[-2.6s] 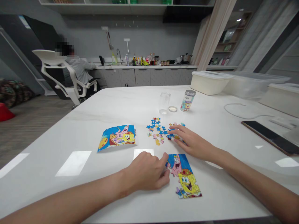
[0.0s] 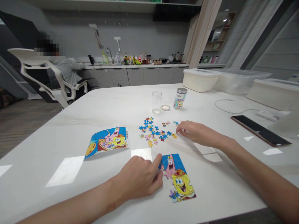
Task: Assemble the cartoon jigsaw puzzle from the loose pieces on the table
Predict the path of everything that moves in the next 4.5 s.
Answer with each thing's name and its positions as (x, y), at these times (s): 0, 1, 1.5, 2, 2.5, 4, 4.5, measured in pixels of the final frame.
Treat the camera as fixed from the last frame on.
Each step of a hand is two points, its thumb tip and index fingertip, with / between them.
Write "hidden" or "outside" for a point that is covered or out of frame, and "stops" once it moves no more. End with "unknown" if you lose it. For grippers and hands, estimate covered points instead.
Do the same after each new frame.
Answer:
pink jigsaw piece: (168, 123) (168, 123) (175, 127) (167, 146) (167, 159) (168, 177) (170, 184)
left hand: (158, 172)/(158, 161) (157, 172)/(158, 159) (158, 170)/(158, 159) (158, 170)/(158, 159) (165, 165)/(164, 165) (167, 205)/(168, 200) (167, 204)/(168, 201)
right hand: (183, 133)/(178, 135) (177, 128)/(178, 127) (177, 128)/(173, 126) (169, 147)/(166, 146) (170, 162)/(169, 159) (173, 180)/(168, 180) (173, 183)/(167, 186)

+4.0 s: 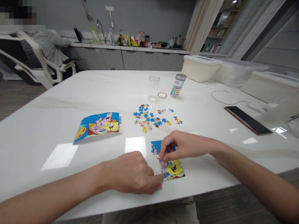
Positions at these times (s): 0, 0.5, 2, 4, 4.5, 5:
pink jigsaw piece: (160, 159) (162, 166) (162, 163) (161, 166) stops
left hand: (158, 183)/(158, 179) (157, 183)/(159, 180) (157, 182)/(157, 178) (157, 169)/(160, 167) (156, 167)/(156, 168) (156, 170)/(156, 163)
right hand: (164, 163)/(160, 163) (164, 165)/(159, 168) (166, 167)/(163, 166) (177, 169)/(177, 176) (177, 172)/(181, 178) (177, 171)/(185, 176)

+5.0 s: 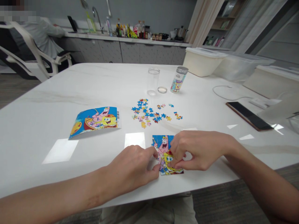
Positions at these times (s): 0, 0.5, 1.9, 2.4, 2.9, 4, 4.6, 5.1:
pink jigsaw piece: (158, 160) (159, 160) (158, 162) (156, 161) (156, 163) (161, 157) (158, 149) (162, 160)
left hand: (154, 165)/(155, 159) (155, 164)/(156, 158) (153, 162)/(154, 160) (149, 163)/(155, 158) (150, 164)/(151, 160) (151, 178)/(159, 179) (151, 177)/(159, 176) (151, 177)/(160, 176)

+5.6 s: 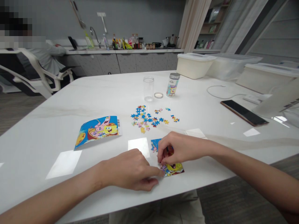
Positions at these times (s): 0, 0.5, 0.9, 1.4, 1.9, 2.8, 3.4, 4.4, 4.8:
pink jigsaw piece: (162, 164) (162, 163) (162, 162) (163, 163) (164, 163) (172, 132) stops
left hand: (153, 180)/(160, 179) (153, 180)/(162, 178) (152, 180)/(162, 177) (153, 180)/(161, 177) (153, 179)/(161, 178) (144, 142)/(143, 145) (144, 140)/(142, 142) (147, 146)/(146, 148) (147, 147)/(145, 149)
right hand: (165, 164)/(159, 167) (163, 162)/(159, 165) (168, 158)/(163, 165) (168, 164)/(162, 164) (168, 166)/(164, 165) (173, 131)/(171, 132) (179, 125)/(176, 128) (185, 117)/(183, 118) (182, 118)/(180, 118)

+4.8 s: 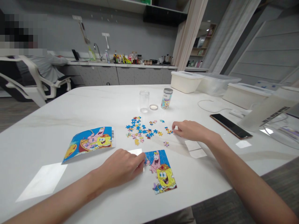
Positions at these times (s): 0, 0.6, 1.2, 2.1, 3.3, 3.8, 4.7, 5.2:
pink jigsaw piece: (135, 137) (135, 137) (134, 138) (140, 143) (152, 154) (154, 172) (152, 170) (154, 175)
left hand: (141, 160)/(139, 163) (130, 139)/(131, 134) (133, 139)/(133, 137) (141, 143)/(140, 144) (149, 193)/(148, 196) (148, 197)/(155, 197) (148, 196)/(153, 199) (148, 196)/(153, 199)
right hand: (176, 130)/(174, 130) (173, 132)/(174, 133) (172, 132)/(174, 133) (170, 133)/(171, 134) (151, 155)/(150, 153) (155, 172)/(153, 173) (155, 171)/(152, 173) (159, 178)/(173, 179)

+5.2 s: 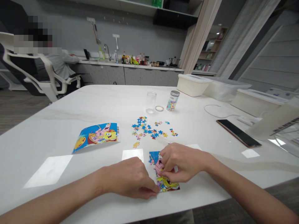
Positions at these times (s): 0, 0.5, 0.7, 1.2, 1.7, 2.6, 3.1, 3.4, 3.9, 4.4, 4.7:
pink jigsaw piece: (159, 174) (158, 176) (158, 176) (158, 175) (159, 176) hidden hidden (153, 160) stops
partly assembled cartoon puzzle: (165, 172) (165, 172) (165, 172) (165, 172) (164, 171) (163, 165) (158, 156) stops
left hand: (152, 193)/(156, 197) (150, 193)/(156, 196) (150, 192)/(156, 195) (150, 192)/(155, 196) (149, 190)/(156, 188) (155, 203)/(174, 179) (153, 190)/(170, 171) (150, 170)/(160, 150) (137, 137)/(141, 135) (135, 135)/(138, 138) (133, 135)/(134, 135)
right hand: (163, 177)/(177, 180) (162, 179)/(169, 182) (163, 179)/(168, 182) (164, 180)/(171, 182) unknown

